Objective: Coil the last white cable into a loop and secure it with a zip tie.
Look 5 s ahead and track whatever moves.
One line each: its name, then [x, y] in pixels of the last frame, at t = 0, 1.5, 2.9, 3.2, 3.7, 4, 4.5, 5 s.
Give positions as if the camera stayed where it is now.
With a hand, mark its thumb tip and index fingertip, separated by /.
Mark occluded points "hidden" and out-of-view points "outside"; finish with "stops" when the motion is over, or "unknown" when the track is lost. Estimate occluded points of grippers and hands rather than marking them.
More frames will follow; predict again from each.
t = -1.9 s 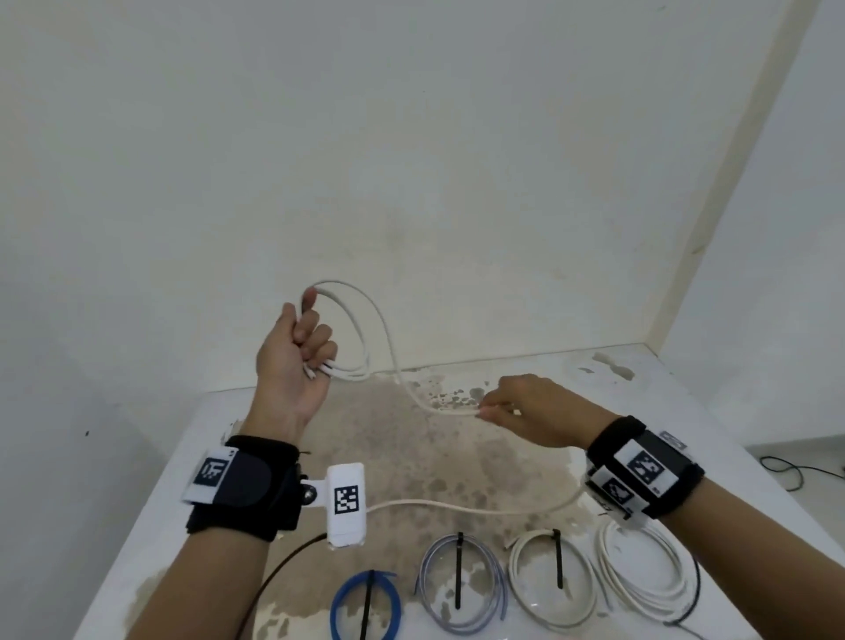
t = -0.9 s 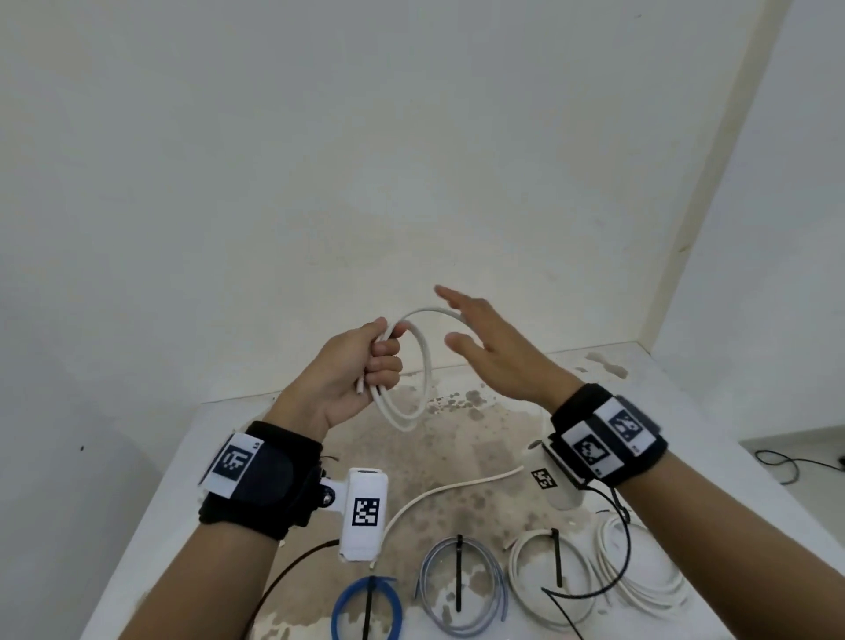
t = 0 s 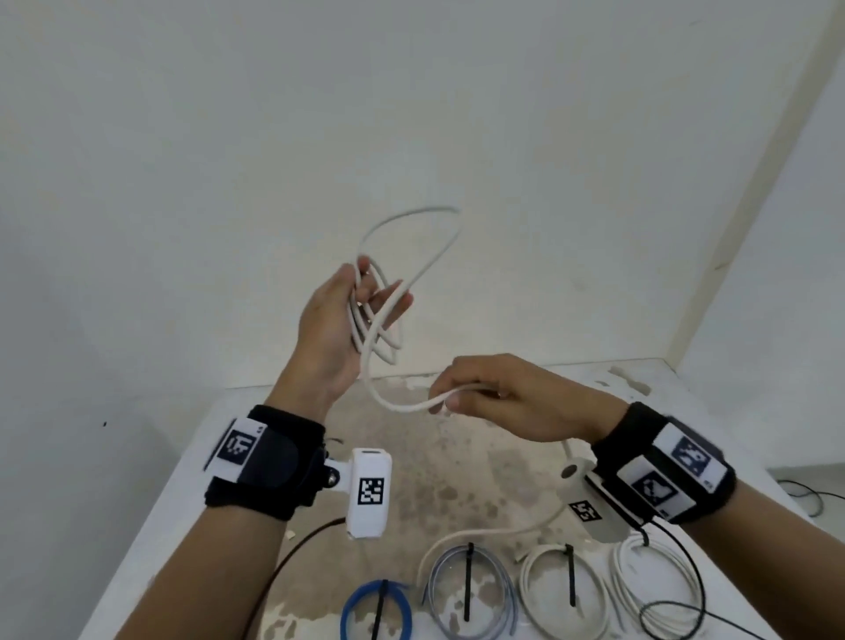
white cable: [393, 317] [424, 367] [426, 357] [395, 344] [397, 368] [434, 386] [432, 388] [468, 395]
left hand: [348, 266]/[373, 266] [416, 329]/[434, 332] [400, 326]/[418, 326] [354, 310]/[358, 310] [353, 306]/[356, 328] [414, 342]/[423, 358] [398, 341]/[408, 353] [421, 351]/[426, 380]
right hand: [448, 394]/[434, 406] [424, 394]/[415, 383] [409, 402]/[421, 418] [483, 468]/[493, 504] [576, 322]/[574, 346] [481, 319]/[467, 325] [440, 456]/[431, 445] [520, 400]/[492, 406]

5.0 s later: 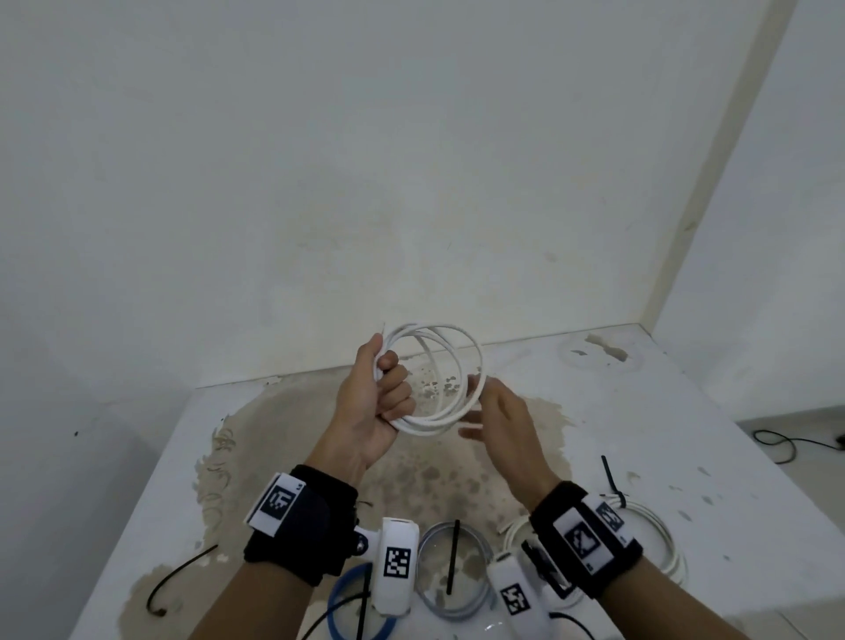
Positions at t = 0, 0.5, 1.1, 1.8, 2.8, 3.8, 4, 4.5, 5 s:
white cable: [432, 379] [442, 399] [451, 448] [429, 434] [392, 448] [323, 510] [324, 510] [343, 476] [389, 445]
black zip tie: [173, 573] [173, 573] [173, 573] [173, 573] [173, 573] [158, 577] [162, 577] [289, 540] [353, 486]
left hand: [379, 337]/[385, 367] [390, 365]/[402, 387] [410, 379]/[427, 366] [379, 410]/[386, 404] [348, 403]/[372, 423] [155, 611]/[141, 615] [156, 606]/[148, 622] [286, 543]/[280, 548] [346, 477]/[348, 485]
right hand: [485, 379]/[458, 387] [491, 372]/[501, 337] [474, 382]/[450, 379] [467, 386]/[455, 417] [426, 389]/[414, 427] [334, 453]/[338, 491] [337, 453]/[340, 491] [357, 437]/[358, 467] [404, 424]/[415, 453]

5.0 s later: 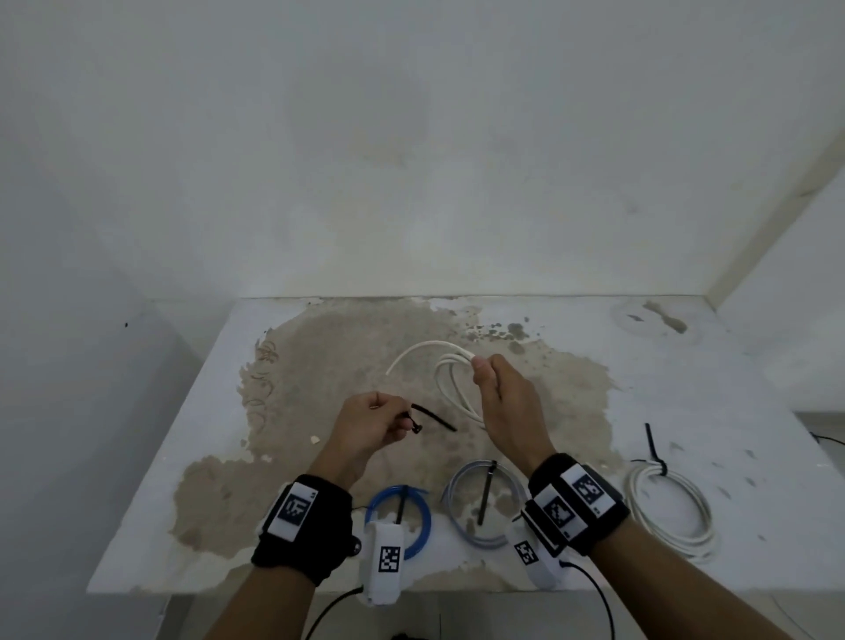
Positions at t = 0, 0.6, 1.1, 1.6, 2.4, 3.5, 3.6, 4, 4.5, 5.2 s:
white cable: [457, 379] [482, 377] [490, 387] [489, 400] [484, 396] [485, 421] [486, 420] [485, 427] [506, 413] [496, 393]
black zip tie: [426, 413] [513, 357] [536, 353] [511, 353] [499, 349] [507, 380] [508, 387] [507, 388] [555, 353] [569, 347]
left hand: [404, 403]/[407, 411] [485, 389]/[493, 390] [500, 375]/[503, 376] [489, 357]/[491, 354] [478, 349]/[482, 347] [493, 363]/[492, 354] [489, 363]/[497, 359] [484, 360]/[493, 358] [480, 361]/[471, 348] [440, 355]/[462, 346]
right hand: [478, 360]/[481, 391] [518, 361]/[505, 387] [522, 353]/[514, 358] [516, 357]/[505, 335] [509, 353]/[495, 337] [506, 370]/[493, 355] [505, 373]/[491, 357] [498, 367]/[485, 364] [553, 362]/[530, 364] [541, 355]/[526, 352]

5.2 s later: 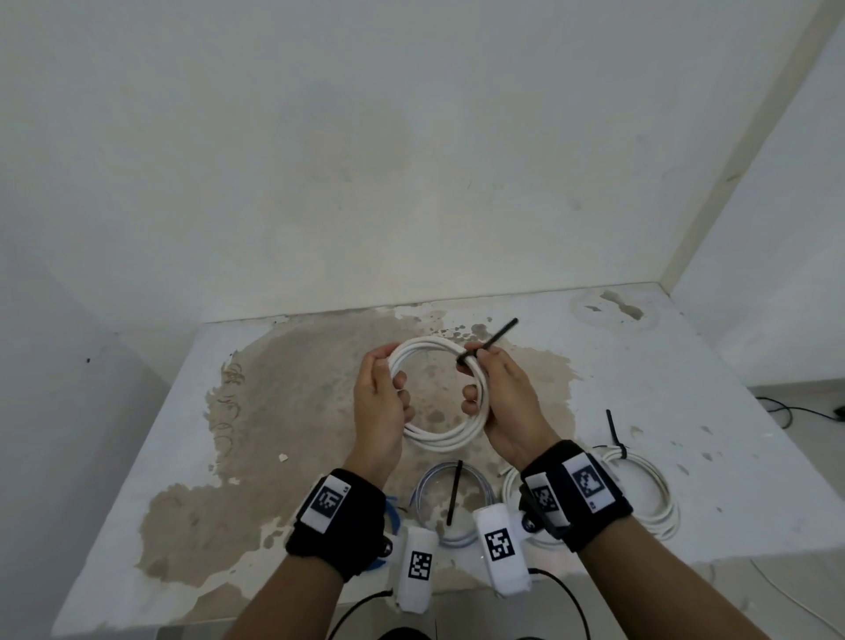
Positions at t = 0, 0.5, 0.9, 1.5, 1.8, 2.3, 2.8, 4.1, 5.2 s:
white cable: [438, 393] [433, 380] [447, 381] [455, 399] [459, 407] [462, 397] [477, 406] [489, 381] [270, 524]
black zip tie: [488, 342] [489, 328] [489, 326] [470, 319] [459, 326] [472, 321] [464, 329] [474, 393] [260, 467]
left hand: [382, 361]/[403, 350] [378, 364]/[396, 350] [403, 383]/[416, 376] [442, 310]/[472, 315] [456, 308]/[472, 287] [433, 320]/[456, 315] [468, 325]/[484, 325] [442, 350]/[467, 395] [232, 529]/[241, 548]
right hand: [478, 352]/[463, 350] [484, 339]/[467, 342] [480, 338]/[473, 335] [471, 332]/[451, 340] [462, 342]/[444, 350] [475, 330]/[452, 325] [473, 330]/[459, 330] [498, 380]/[493, 367] [489, 369]/[467, 363]

